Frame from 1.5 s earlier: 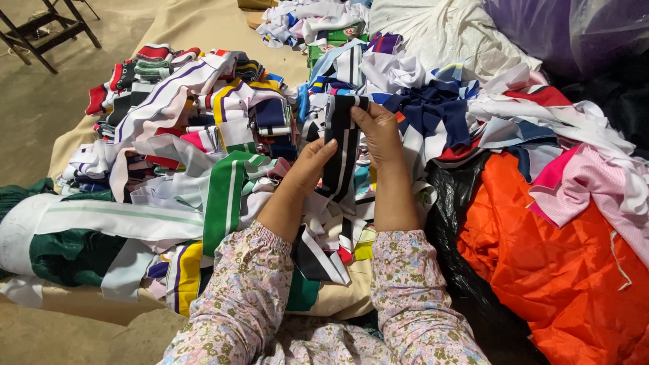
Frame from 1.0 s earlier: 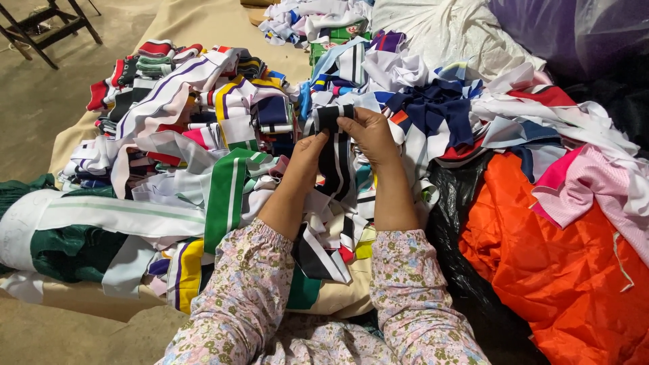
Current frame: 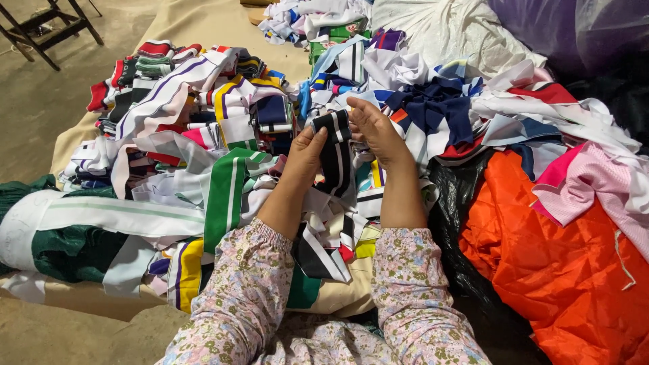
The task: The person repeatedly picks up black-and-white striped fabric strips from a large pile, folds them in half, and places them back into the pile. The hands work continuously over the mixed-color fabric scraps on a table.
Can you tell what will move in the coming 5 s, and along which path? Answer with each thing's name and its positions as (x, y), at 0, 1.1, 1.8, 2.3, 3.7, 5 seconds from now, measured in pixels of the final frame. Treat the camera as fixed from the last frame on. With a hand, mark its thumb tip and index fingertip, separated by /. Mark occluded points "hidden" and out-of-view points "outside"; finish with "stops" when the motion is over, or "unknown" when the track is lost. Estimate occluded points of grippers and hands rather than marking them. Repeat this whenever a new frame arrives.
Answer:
black fabric strip with thin white stripes: (334, 147) (337, 139) (335, 146) (339, 145) (333, 139) (334, 127)
left hand: (327, 128)/(332, 121) (331, 133)/(337, 146) (324, 132)/(330, 121) (331, 135)/(330, 109) (327, 131)/(333, 133) (337, 140)/(340, 131)
right hand: (354, 111)/(347, 100) (332, 112)/(335, 106) (348, 141)/(329, 125) (334, 134)/(331, 124) (352, 138)/(331, 124) (344, 115)/(345, 119)

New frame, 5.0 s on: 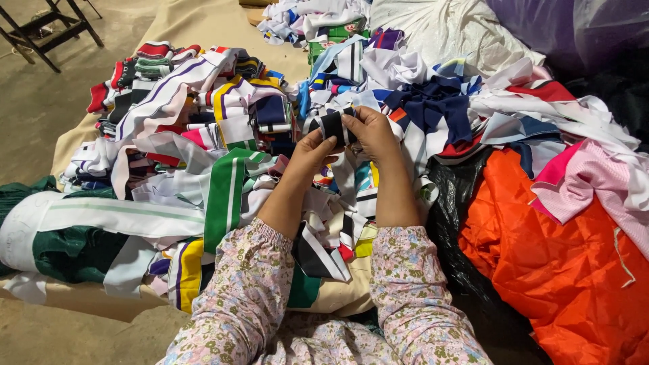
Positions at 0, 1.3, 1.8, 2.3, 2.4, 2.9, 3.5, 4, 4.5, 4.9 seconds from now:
black fabric strip with thin white stripes: (333, 127) (313, 141) (311, 139) (313, 134) stops
black fabric strip with wide white edges: (318, 254) (318, 254) (318, 254) (318, 254) (318, 254) (318, 249) (349, 140) (359, 142) (330, 147) (353, 142)
left hand: (336, 140)/(339, 130) (280, 130)/(266, 104) (281, 130)/(282, 102) (284, 132)/(298, 105) (285, 132)/(298, 104) (282, 124)/(302, 106) (332, 142)/(348, 151) (340, 156)/(349, 146) (325, 131)/(327, 107) (325, 136)/(336, 123)
right hand: (343, 115)/(344, 119) (319, 144)/(324, 128) (315, 137)/(319, 139) (303, 179)/(298, 173) (300, 187)/(300, 183) (312, 156)/(315, 162) (404, 95)/(394, 104) (393, 93)/(390, 93) (326, 161)/(326, 160) (383, 100)/(374, 107)

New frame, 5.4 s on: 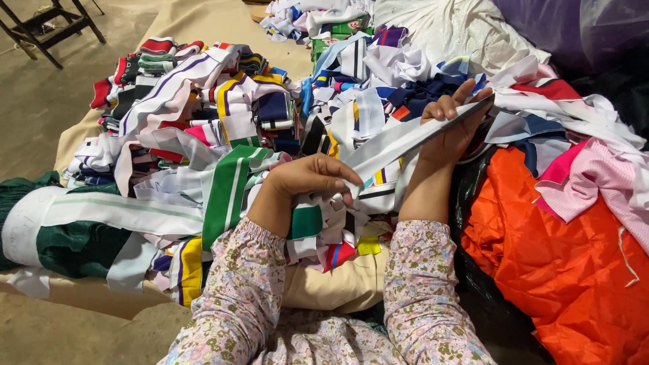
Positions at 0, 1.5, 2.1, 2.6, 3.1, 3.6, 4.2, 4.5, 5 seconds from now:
black fabric strip with wide white edges: (401, 142) (366, 130) (317, 125) (319, 130) (339, 122) (371, 113) (397, 127) (371, 140) (353, 129)
left hand: (343, 189)/(362, 183) (360, 163)/(361, 160) (286, 110)/(318, 107) (307, 120)/(328, 105) (289, 114)/(313, 109) (353, 156)/(356, 147) (316, 122)/(341, 121) (346, 141)/(344, 104) (358, 145)/(358, 152)
right hand: (489, 106)/(492, 90) (420, 116)/(400, 145) (428, 86)/(381, 86) (324, 144)/(321, 130) (354, 100)/(355, 98) (406, 100)/(399, 91) (442, 88)/(433, 83) (366, 109)/(371, 111) (349, 112)/(350, 96)

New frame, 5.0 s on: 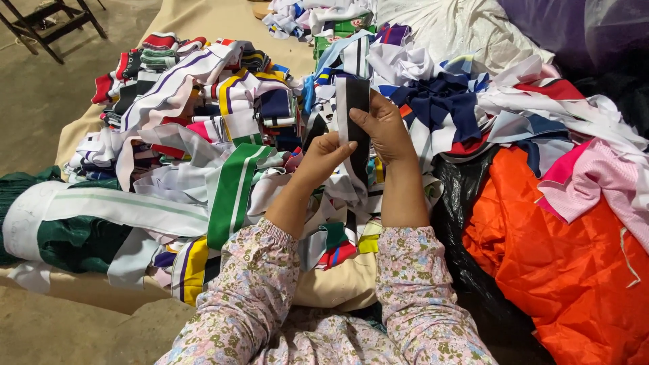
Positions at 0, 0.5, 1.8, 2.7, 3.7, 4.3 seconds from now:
black fabric strip with wide white edges: (355, 127) (392, 123) (352, 153) (339, 139) (352, 133) (347, 137)
left hand: (359, 143)/(359, 150) (341, 158)/(355, 160) (346, 144)/(347, 139) (336, 129)/(337, 127) (342, 145)/(348, 141) (344, 144)/(351, 153)
right hand: (350, 110)/(352, 93) (443, 88)/(465, 73) (372, 113)/(370, 109) (342, 118)/(343, 113) (360, 114)/(363, 95) (347, 127)/(344, 98)

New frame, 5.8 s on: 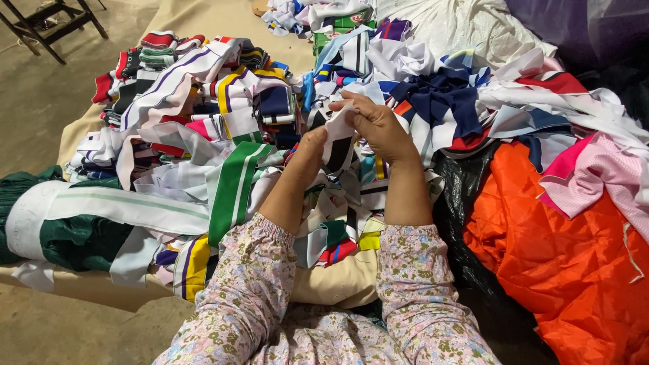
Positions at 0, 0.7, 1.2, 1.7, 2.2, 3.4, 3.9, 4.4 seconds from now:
black fabric strip with wide white edges: (339, 142) (336, 140) (340, 142) (340, 140) (382, 164) (352, 145) (342, 152) (338, 160)
left hand: (327, 133)/(346, 126) (338, 139)/(342, 125) (352, 148)/(356, 141) (350, 145)/(353, 129) (341, 190)/(362, 182) (347, 149)/(355, 155) (342, 131)/(352, 142) (312, 117)/(345, 126)
right hand: (341, 112)/(334, 123) (338, 120)/(345, 111) (345, 109)/(348, 107) (340, 114)/(342, 125) (444, 78)/(426, 71) (361, 95)/(362, 89) (347, 111)/(353, 100) (339, 133)/(335, 125)

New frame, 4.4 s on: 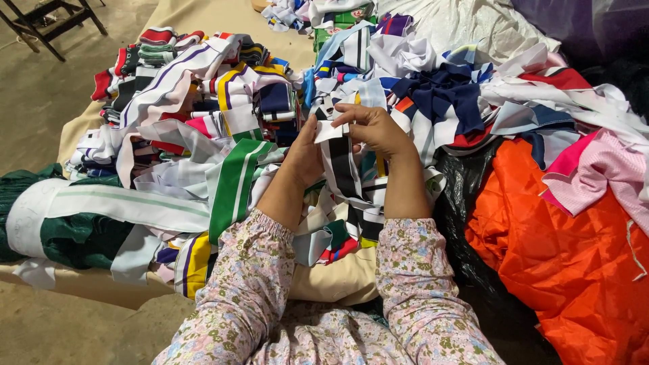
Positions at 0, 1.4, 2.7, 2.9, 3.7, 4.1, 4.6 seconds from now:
black fabric strip with wide white edges: (340, 157) (345, 143) (342, 155) (340, 163) (342, 164) (346, 155) (347, 156)
left hand: (314, 114)/(346, 124) (352, 142)/(358, 149) (342, 125)/(350, 140) (334, 118)/(344, 130) (320, 116)/(324, 99) (338, 123)/(341, 106) (336, 125)/(357, 132)
right hand: (341, 130)/(336, 122) (352, 95)/(351, 92) (340, 112)/(338, 105) (331, 127)/(325, 118) (326, 116)/(321, 118) (347, 103)/(344, 93) (347, 111)/(347, 103)

